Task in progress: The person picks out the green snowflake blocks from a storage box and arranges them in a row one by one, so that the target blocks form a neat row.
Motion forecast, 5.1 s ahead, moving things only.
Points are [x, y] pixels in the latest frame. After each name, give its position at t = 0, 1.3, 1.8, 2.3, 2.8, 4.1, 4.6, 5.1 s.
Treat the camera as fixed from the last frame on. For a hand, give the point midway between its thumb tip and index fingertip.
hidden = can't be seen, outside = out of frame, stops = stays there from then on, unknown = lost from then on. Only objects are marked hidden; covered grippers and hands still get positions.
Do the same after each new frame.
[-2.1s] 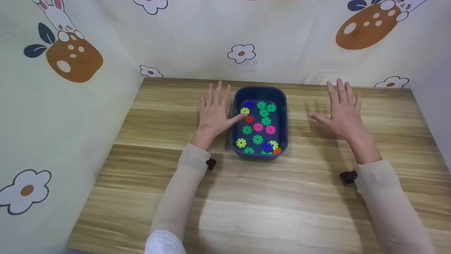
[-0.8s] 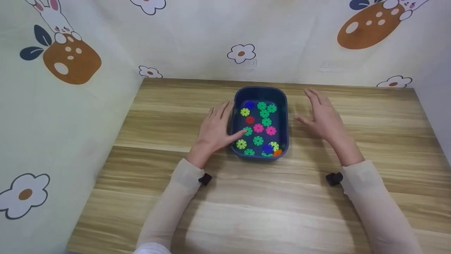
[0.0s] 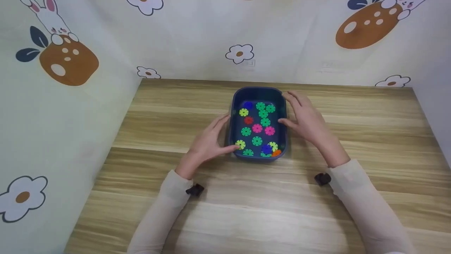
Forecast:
green snowflake block: [248, 152] [248, 152] [248, 152] [248, 152] [248, 152] [248, 149] [247, 143] [249, 136]
right hand: [279, 110] [248, 128] [245, 134] [243, 142] [246, 152] [246, 149] [244, 143] [247, 135]

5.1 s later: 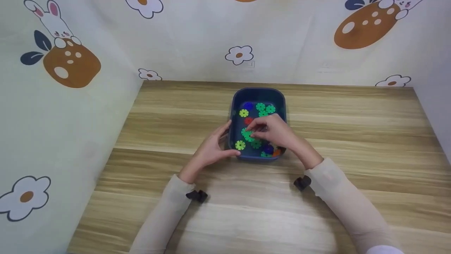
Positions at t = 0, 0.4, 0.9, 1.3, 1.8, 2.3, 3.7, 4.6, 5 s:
green snowflake block: [249, 136] [252, 132] [256, 127] [260, 122] [266, 117] [275, 110] [294, 104] [295, 112] [294, 116]
right hand: [246, 135] [249, 131] [252, 126] [256, 122] [263, 116] [272, 110] [295, 105] [297, 112] [296, 115]

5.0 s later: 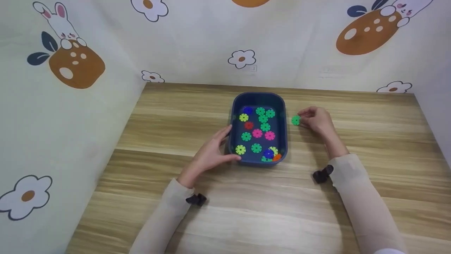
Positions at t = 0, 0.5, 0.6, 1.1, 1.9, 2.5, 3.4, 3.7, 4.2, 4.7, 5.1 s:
right hand: [297, 119] [298, 118] [299, 118] [300, 116] [296, 110] [288, 106] [263, 111] [256, 115] [246, 123] [242, 134] [244, 140]

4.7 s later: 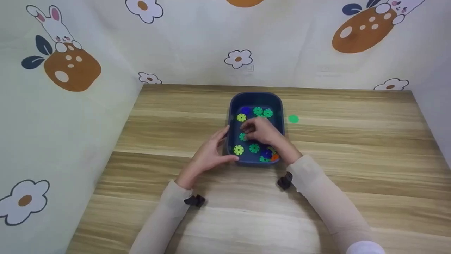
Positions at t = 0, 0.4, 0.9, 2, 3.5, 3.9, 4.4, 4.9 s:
green snowflake block: [243, 137] [244, 138] [242, 138] [241, 132] [279, 108] [288, 109] [298, 110] [302, 112]
right hand: [240, 135] [242, 140] [241, 138] [239, 130] [280, 107] [290, 108] [300, 109] [304, 112]

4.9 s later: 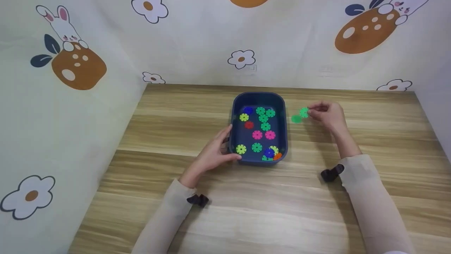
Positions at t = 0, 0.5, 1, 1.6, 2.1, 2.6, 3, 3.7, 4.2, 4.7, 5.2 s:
right hand: [306, 112] [307, 114] [309, 116] [309, 118] [310, 117] [309, 114] [306, 112] [299, 111] [290, 111] [281, 111] [273, 114]

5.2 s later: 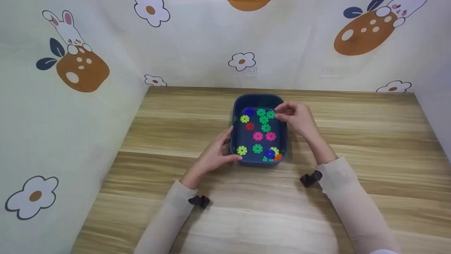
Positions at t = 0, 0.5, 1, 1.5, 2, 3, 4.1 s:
green snowflake block: [258, 149] [258, 149] [258, 149] [258, 149] [258, 149] [256, 148] [252, 142]
right hand: [273, 115] [265, 119] [256, 125] [249, 133] [249, 142] [252, 151] [248, 143]

